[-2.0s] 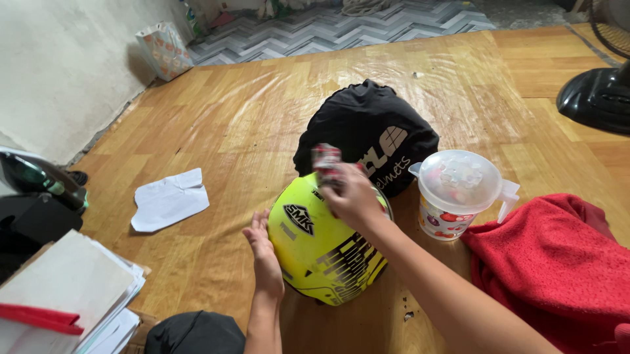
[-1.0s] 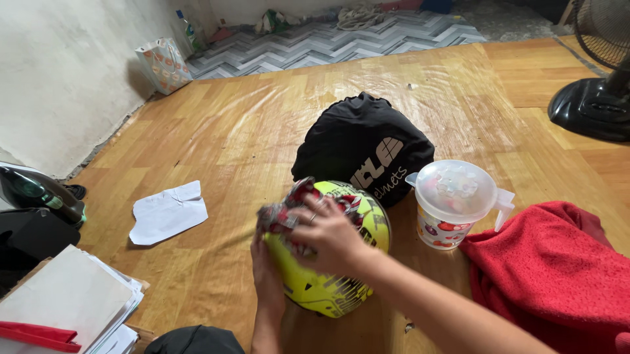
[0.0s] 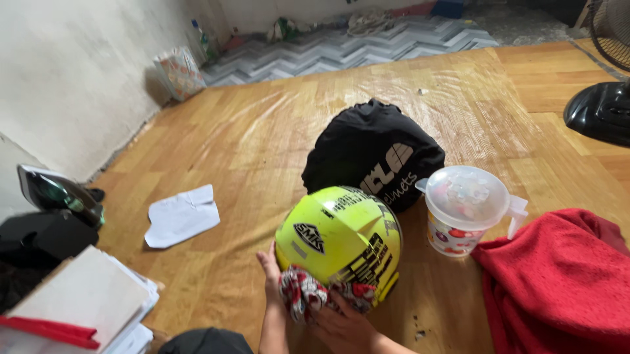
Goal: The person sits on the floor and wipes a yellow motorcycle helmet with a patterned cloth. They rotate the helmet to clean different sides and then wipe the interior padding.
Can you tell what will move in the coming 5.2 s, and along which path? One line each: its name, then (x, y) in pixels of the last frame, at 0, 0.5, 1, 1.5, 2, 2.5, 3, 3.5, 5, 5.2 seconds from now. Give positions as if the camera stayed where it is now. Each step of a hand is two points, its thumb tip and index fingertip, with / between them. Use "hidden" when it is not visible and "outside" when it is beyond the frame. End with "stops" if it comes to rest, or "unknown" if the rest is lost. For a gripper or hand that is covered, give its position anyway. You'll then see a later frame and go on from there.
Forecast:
yellow motorcycle helmet: (339, 248) (343, 257) (355, 260) (366, 274) (361, 286) (354, 294) (356, 287) (351, 296) (380, 290) (376, 291)
red and grey patterned cloth: (315, 293) (363, 179) (406, 198) (366, 202) (324, 241) (311, 235) (364, 194) (321, 214) (343, 252) (335, 250)
left hand: (256, 251)/(280, 236) (273, 259)/(295, 263) (281, 252)/(302, 246) (313, 257)/(329, 258) (302, 235)/(296, 230) (305, 250)/(305, 250) (296, 233)/(304, 251) (291, 235)/(298, 249) (320, 243)/(328, 248) (323, 244)/(325, 244)
right hand: (320, 330)/(306, 312) (366, 196)/(363, 185) (411, 215)/(405, 197) (374, 231)/(368, 210) (333, 269)/(319, 243) (318, 263)/(310, 239) (359, 199)/(364, 185) (311, 242)/(318, 218) (334, 276)/(330, 252) (344, 267)/(337, 241)

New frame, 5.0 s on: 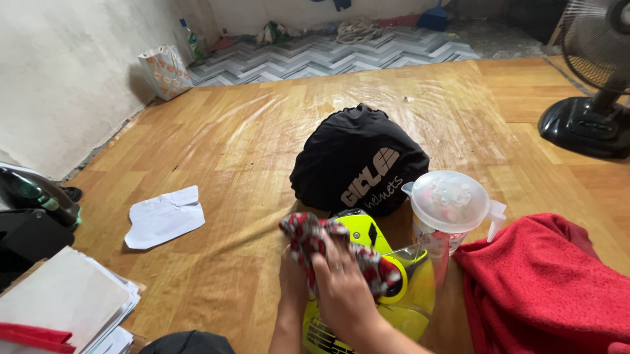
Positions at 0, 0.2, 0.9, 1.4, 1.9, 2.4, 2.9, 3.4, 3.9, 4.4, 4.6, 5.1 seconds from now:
yellow motorcycle helmet: (366, 289) (363, 290) (364, 290) (361, 298) (350, 292) (354, 296) (353, 306) (356, 276) (340, 281) (350, 281) stops
red and grey patterned cloth: (331, 251) (323, 249) (351, 171) (327, 224) (360, 218) (316, 222) (348, 249) (321, 246) (352, 186) (361, 200) (379, 193) (383, 210)
left hand: (308, 242)/(316, 248) (311, 243)/(312, 244) (306, 235)/(313, 257) (312, 233)/(313, 255) (315, 243)/(294, 242) (302, 232)/(310, 235) (314, 230)/(320, 237) (306, 215)/(317, 207) (305, 242)/(296, 213) (307, 238)/(304, 216) (298, 238)/(298, 217) (289, 244)/(292, 226)
right hand: (322, 275)/(318, 251) (331, 266)/(326, 240) (354, 193)/(357, 173) (325, 231)/(331, 233) (367, 214)/(363, 210) (322, 227)/(313, 212) (350, 261)/(352, 249) (317, 274)/(322, 247) (349, 210)/(356, 190) (360, 202)/(359, 195) (387, 182)/(377, 182) (415, 176)/(385, 182)

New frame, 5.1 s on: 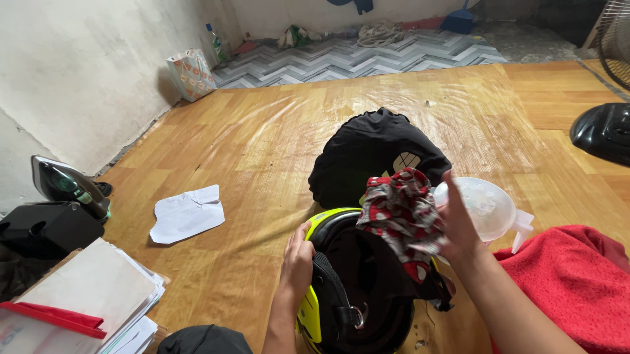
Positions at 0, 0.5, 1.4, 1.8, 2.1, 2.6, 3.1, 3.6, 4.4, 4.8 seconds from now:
yellow motorcycle helmet: (364, 281) (370, 283) (370, 277) (378, 272) (372, 280) (375, 284) (376, 281) (368, 285) (372, 287) (364, 286)
red and grey patterned cloth: (403, 214) (360, 214) (351, 280) (321, 259) (329, 259) (369, 217) (391, 277) (357, 212) (354, 205) (351, 236)
left hand: (307, 245)/(311, 227) (322, 241)/(324, 225) (290, 235)/(306, 223) (295, 224)/(325, 228) (307, 221)/(317, 237) (321, 254)/(310, 219) (322, 246)/(320, 212) (311, 252)/(310, 216) (313, 254)/(321, 216) (304, 259)/(306, 219)
right hand: (437, 182)/(406, 186) (367, 231)/(361, 217) (365, 289)/(350, 269) (332, 288)/(328, 262) (321, 279)/(326, 262) (383, 236)/(370, 208) (401, 292)/(392, 280) (376, 244)/(375, 233) (362, 203)/(361, 211) (361, 266)/(360, 237)

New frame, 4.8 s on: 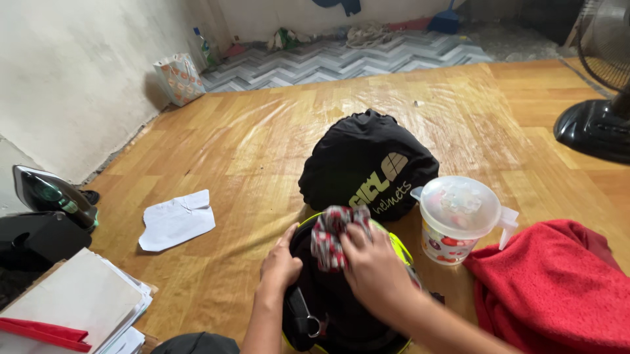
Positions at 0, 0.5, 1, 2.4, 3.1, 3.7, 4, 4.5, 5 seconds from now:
yellow motorcycle helmet: (352, 285) (358, 285) (349, 284) (362, 290) (363, 284) (360, 276) (361, 273) (364, 265) (347, 245)
red and grey patterned cloth: (338, 235) (345, 219) (345, 239) (339, 215) (346, 209) (347, 214) (344, 207) (399, 174) (316, 259)
left hand: (292, 260)/(294, 220) (295, 261)/(303, 218) (288, 258)/(296, 217) (304, 255)/(304, 219) (306, 256)/(298, 223) (300, 253)/(288, 231) (303, 247)/(286, 226) (341, 322)/(333, 280) (343, 295)/(328, 250)
right hand: (348, 265)/(346, 237) (363, 226)/(346, 213) (369, 263)/(364, 239) (341, 198)/(347, 195) (351, 190)/(349, 185) (360, 230)/(351, 211) (358, 205)/(364, 191) (424, 164)/(413, 165) (329, 252)/(332, 236)

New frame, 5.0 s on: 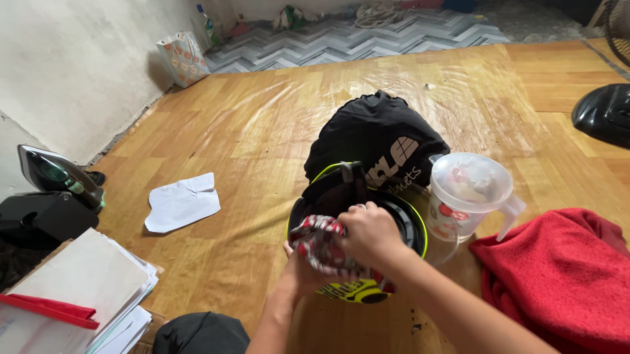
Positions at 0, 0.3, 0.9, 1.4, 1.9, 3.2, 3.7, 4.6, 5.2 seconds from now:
yellow motorcycle helmet: (357, 234) (359, 242) (384, 260) (384, 260) (384, 260) (384, 260) (384, 260) (384, 260) (383, 251)
red and grey patterned cloth: (326, 247) (378, 226) (395, 215) (361, 197) (349, 212) (319, 232) (307, 185) (420, 209) (351, 270)
left hand: (352, 283)/(337, 239) (355, 293)/(341, 257) (350, 238)/(332, 221) (300, 214)/(310, 205) (309, 177)/(322, 171) (289, 194)/(300, 193) (255, 205)/(288, 199) (364, 290)/(332, 218) (347, 292)/(330, 219)
right hand: (339, 240)/(342, 225) (363, 201)/(357, 206) (421, 188)/(396, 181) (426, 153)/(398, 153) (356, 149)/(339, 149) (308, 156)/(299, 164) (293, 123)/(291, 129) (406, 217)/(406, 189) (336, 311)/(330, 266)

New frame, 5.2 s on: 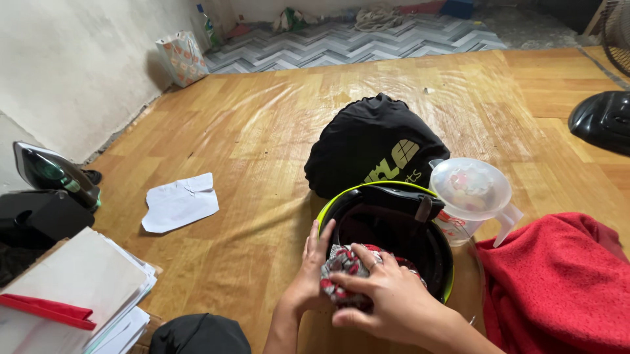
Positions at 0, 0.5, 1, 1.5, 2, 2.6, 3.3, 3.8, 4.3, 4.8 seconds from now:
yellow motorcycle helmet: (384, 254) (388, 260) (393, 244) (389, 244) (397, 243) (395, 239) (395, 240) (397, 242) (396, 244) (398, 247)
red and grey patterned cloth: (352, 272) (375, 269) (367, 270) (419, 231) (448, 224) (385, 238) (391, 240) (394, 233) (387, 268) (409, 246)
left hand: (347, 294)/(330, 221) (350, 323)/(319, 227) (355, 286)/(327, 226) (389, 305)/(361, 256) (373, 248)/(373, 246) (356, 244)/(371, 216) (380, 256)/(371, 230) (362, 246)/(359, 234) (335, 240)/(335, 234) (343, 253)/(337, 214)
right hand: (337, 314)/(331, 268) (371, 252)/(365, 250) (354, 281)/(363, 241) (429, 215)/(410, 206) (469, 209)/(453, 195) (378, 237)/(381, 220) (412, 229)/(385, 228) (399, 232)/(381, 224) (385, 274)/(378, 256) (415, 246)/(400, 227)

